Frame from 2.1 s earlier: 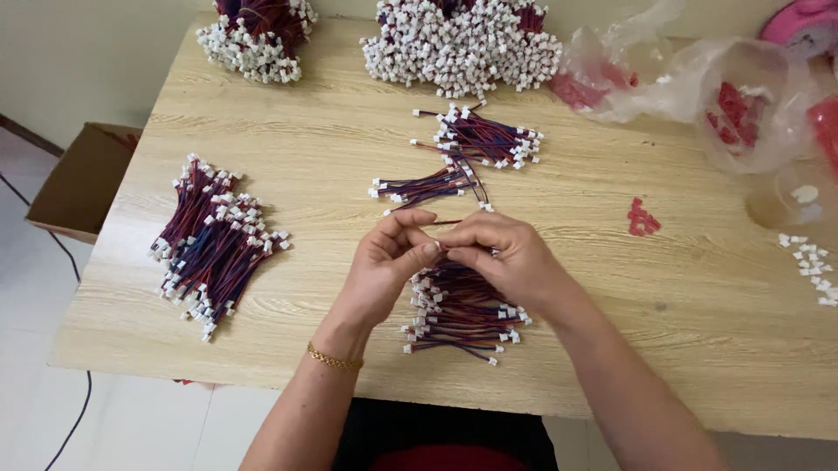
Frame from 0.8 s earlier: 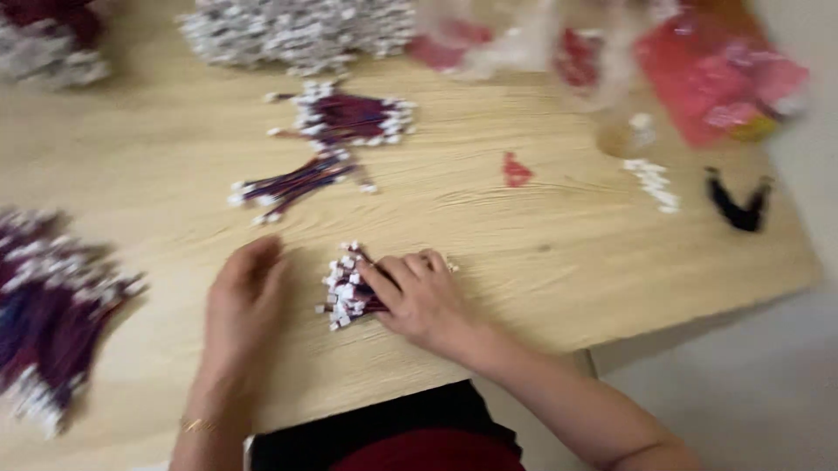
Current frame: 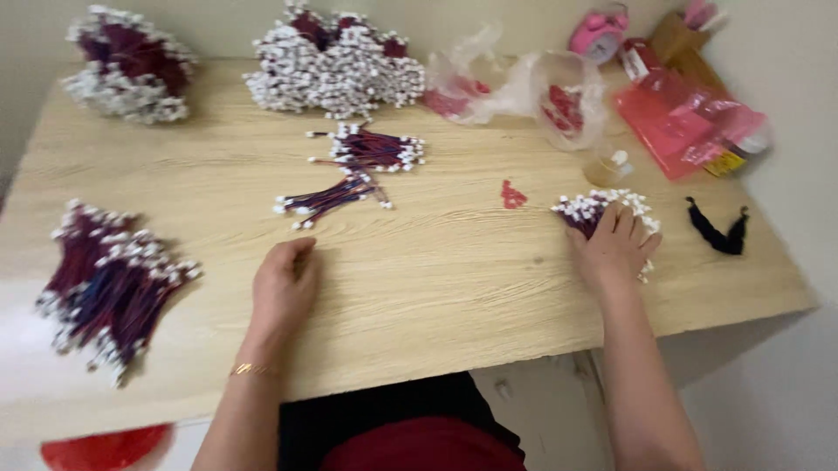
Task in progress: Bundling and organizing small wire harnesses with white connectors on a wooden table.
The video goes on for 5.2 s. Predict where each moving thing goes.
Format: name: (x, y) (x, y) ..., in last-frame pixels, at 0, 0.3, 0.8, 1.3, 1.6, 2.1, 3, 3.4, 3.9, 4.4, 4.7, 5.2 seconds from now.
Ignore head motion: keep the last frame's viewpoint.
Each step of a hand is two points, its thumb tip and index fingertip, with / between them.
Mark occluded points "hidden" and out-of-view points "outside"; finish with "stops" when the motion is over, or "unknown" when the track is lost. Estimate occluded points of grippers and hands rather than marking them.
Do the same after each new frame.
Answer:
small pile of red clips: (512, 196) (509, 195) (488, 216) (465, 238) stops
wire harness with white connectors: hidden hidden hidden (350, 179) (338, 166) (358, 280) (367, 280) (365, 294) (375, 298) (369, 303) stops
tiny red clip: hidden hidden hidden hidden hidden (479, 245) (355, 280) (343, 282) (344, 281) (343, 289) hidden hidden
left hand: (315, 262)/(312, 243) (298, 259)/(298, 245) (271, 224)/(275, 215) (320, 162)/(320, 157) (308, 172)/(307, 162) (321, 283)/(322, 272) (326, 285)/(326, 273) (336, 292)/(327, 277) (339, 290)/(333, 275) stops
right hand: (571, 230)/(612, 207) (485, 211)/(521, 191) (471, 186)/(471, 178) (519, 215)/(515, 201) (491, 247)/(491, 239) (480, 242)/(485, 242) (359, 285)/(361, 277) (348, 284)/(342, 277) (347, 287)/(340, 277) (341, 288)/(331, 276) stops

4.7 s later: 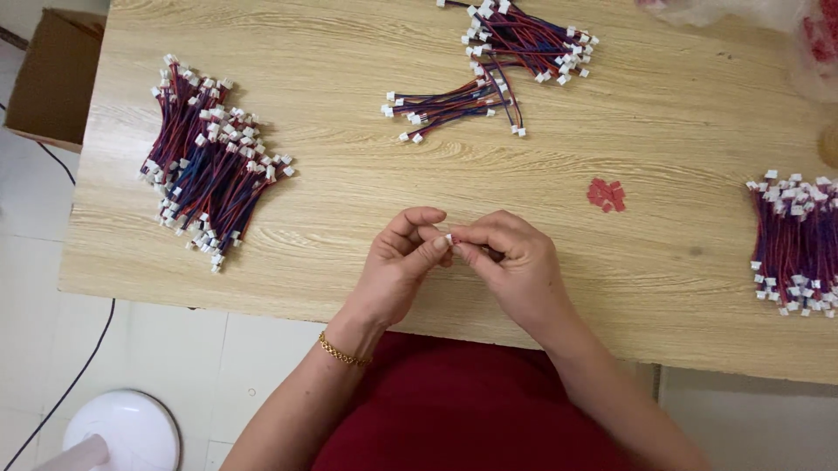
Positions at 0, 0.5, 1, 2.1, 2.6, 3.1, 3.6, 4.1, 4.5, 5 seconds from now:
wire harness with white connectors: (469, 243) (467, 244) (467, 251) (480, 226) stops
wire harness with white connectors: hidden hidden hidden (484, 73) (467, 107) (447, 216) (475, 230) (485, 205) (478, 210) (493, 218)
tiny red clip: hidden hidden hidden hidden hidden hidden hidden (504, 215) (464, 210) (464, 213)
left hand: (443, 239)/(439, 216) (448, 242)/(444, 218) (455, 253)/(454, 224) (488, 49)/(486, 41) (436, 123)/(431, 111) (409, 226)/(403, 209) (433, 227)/(436, 214) (447, 204)/(451, 191) (447, 208)/(443, 187) (450, 212)/(448, 191)
right hand: (459, 244)/(451, 230) (459, 246)/(451, 231) (464, 255)/(459, 249) (651, 203)/(653, 193) (607, 180)/(609, 181) (637, 196)/(639, 184) (635, 213)/(637, 207) (506, 225)/(512, 206) (465, 210)/(465, 204) (462, 220)/(464, 206)

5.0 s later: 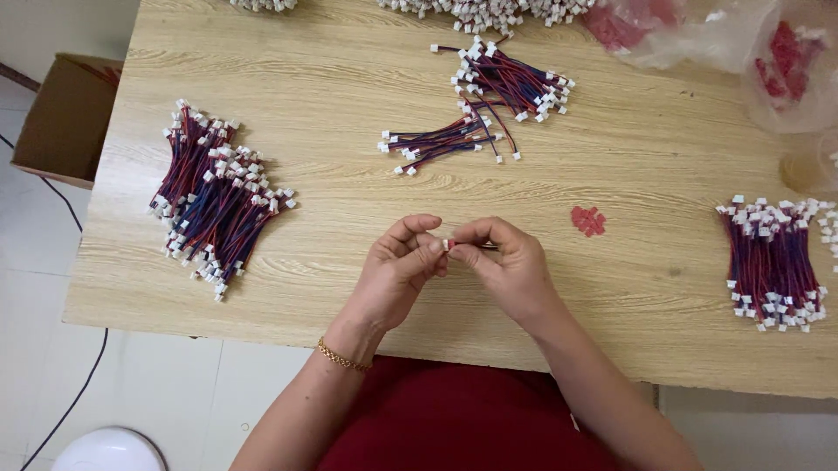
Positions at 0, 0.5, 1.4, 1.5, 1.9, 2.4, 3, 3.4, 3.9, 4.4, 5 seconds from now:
wire harness with white connectors: (482, 246) (480, 250) (468, 257) stops
wire harness with white connectors: hidden hidden (485, 115) (487, 110) (486, 112) (444, 189) (466, 235) (472, 229) (466, 244) (458, 253) (456, 260)
tiny red clip: hidden hidden hidden hidden hidden (620, 241) (554, 247) (499, 252) (449, 253) (440, 255) hidden
left hand: (439, 242)/(437, 222) (443, 249)/(440, 225) (465, 108)/(471, 99) (465, 103)/(474, 95) (458, 107)/(460, 103) (418, 227)/(423, 216) (426, 246)/(428, 233) (430, 243)/(431, 233) (428, 250)/(424, 229) (433, 253)/(430, 230) (443, 277)/(446, 250)
right hand: (450, 250)/(452, 237) (458, 254)/(455, 249) (642, 250)/(643, 237) (630, 256)/(638, 240) (635, 237)/(639, 237) (635, 250)/(635, 234) (632, 235)/(634, 232) (504, 255)/(501, 240) (445, 256)/(444, 243) (441, 261)/(432, 250) (443, 278)/(440, 271)

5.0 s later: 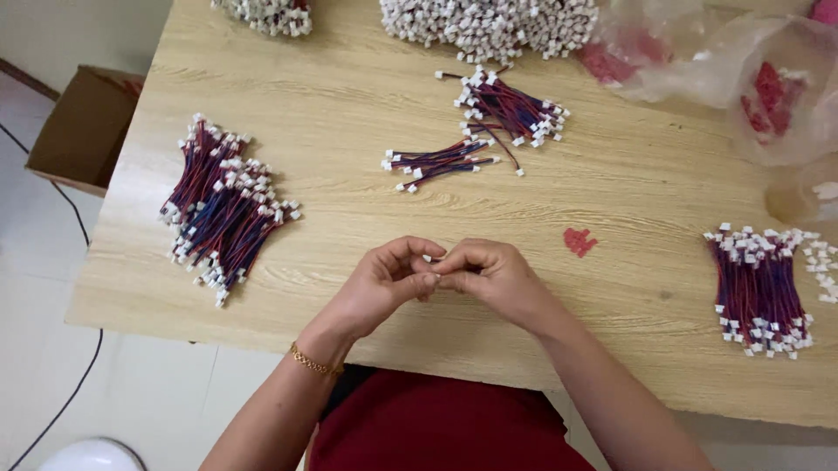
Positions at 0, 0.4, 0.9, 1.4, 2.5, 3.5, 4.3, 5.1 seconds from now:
wire harness with white connectors: (452, 267) (471, 258) stops
wire harness with white connectors: hidden hidden (487, 134) (488, 134) (485, 236) (477, 274) (463, 268) (474, 257)
tiny red clip: hidden hidden hidden hidden (448, 259) (463, 274) hidden hidden
left hand: (438, 280)/(442, 254) (445, 169)/(447, 159) (472, 121)/(480, 115) (461, 136)/(465, 118) (437, 258)/(434, 238) (451, 274)/(450, 247) (442, 279)/(451, 250) (478, 94)/(488, 83)
right hand: (438, 280)/(435, 274) (538, 235)/(532, 223) (608, 254)/(610, 241) (611, 234)/(609, 236) (442, 262)/(444, 251) (459, 279)/(458, 265) (446, 279)/(445, 271) (609, 274)/(611, 263)

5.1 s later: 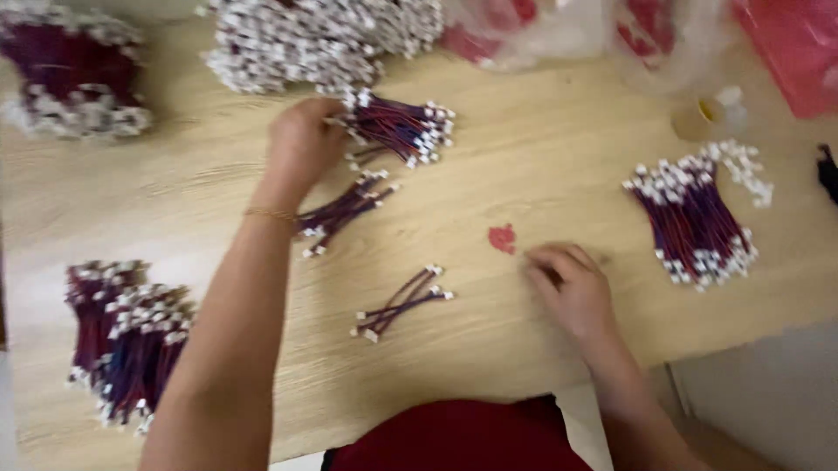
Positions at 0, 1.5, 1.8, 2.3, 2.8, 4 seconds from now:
wire harness with white connectors: (364, 127) (373, 323) (378, 331) (369, 325) (379, 313) (386, 293)
left hand: (338, 127)/(343, 111) (339, 338)/(331, 311) (345, 345)/(339, 317) (340, 331)/(328, 302) (356, 346)/(350, 311) (291, 282)/(287, 269)
right hand: (532, 266)/(530, 253) (336, 359)/(333, 352) (343, 363)/(339, 352) (337, 353)/(327, 344) (349, 348)/(349, 342) (507, 254)/(515, 252)

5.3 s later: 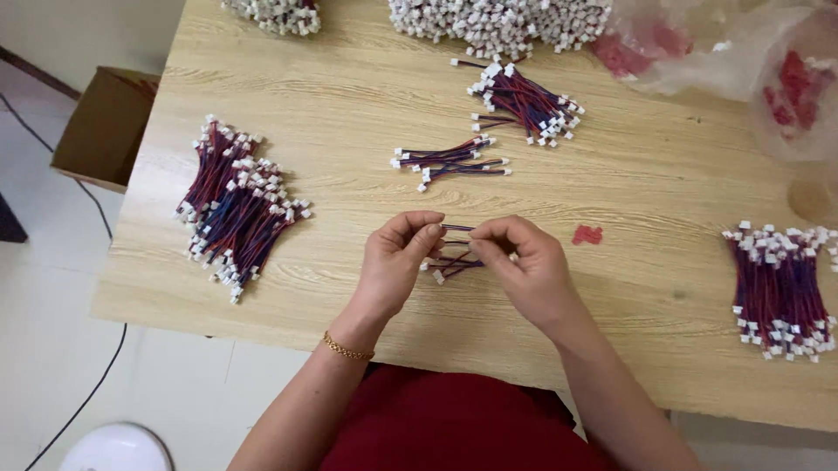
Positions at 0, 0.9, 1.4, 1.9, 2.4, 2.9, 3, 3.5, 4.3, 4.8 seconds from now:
wire harness with white connectors: (465, 229) (484, 245) (480, 253) (467, 249) (477, 257) (477, 257) (477, 257) (477, 257) hidden hidden
wire harness with white connectors: (467, 170) (467, 170) (467, 170) (467, 170) (467, 170) (481, 168) (483, 166) (476, 181) (486, 235) (479, 237)
left hand: (437, 228)/(440, 218) (457, 243)/(451, 217) (459, 252)/(454, 224) (458, 255)/(458, 234) (436, 179)/(436, 171) (425, 166)/(432, 156) (416, 168)/(425, 156) (432, 205)/(428, 191) (452, 226)/(460, 217) (448, 234)/(447, 214)
right hand: (474, 243)/(475, 234) (460, 248)/(462, 236) (457, 265)/(457, 252) (447, 265)/(452, 255) (577, 231)/(576, 223) (593, 252)/(591, 245) (599, 259)/(591, 258) (587, 270)/(589, 261) (511, 249)/(505, 240) (469, 242)/(469, 230)

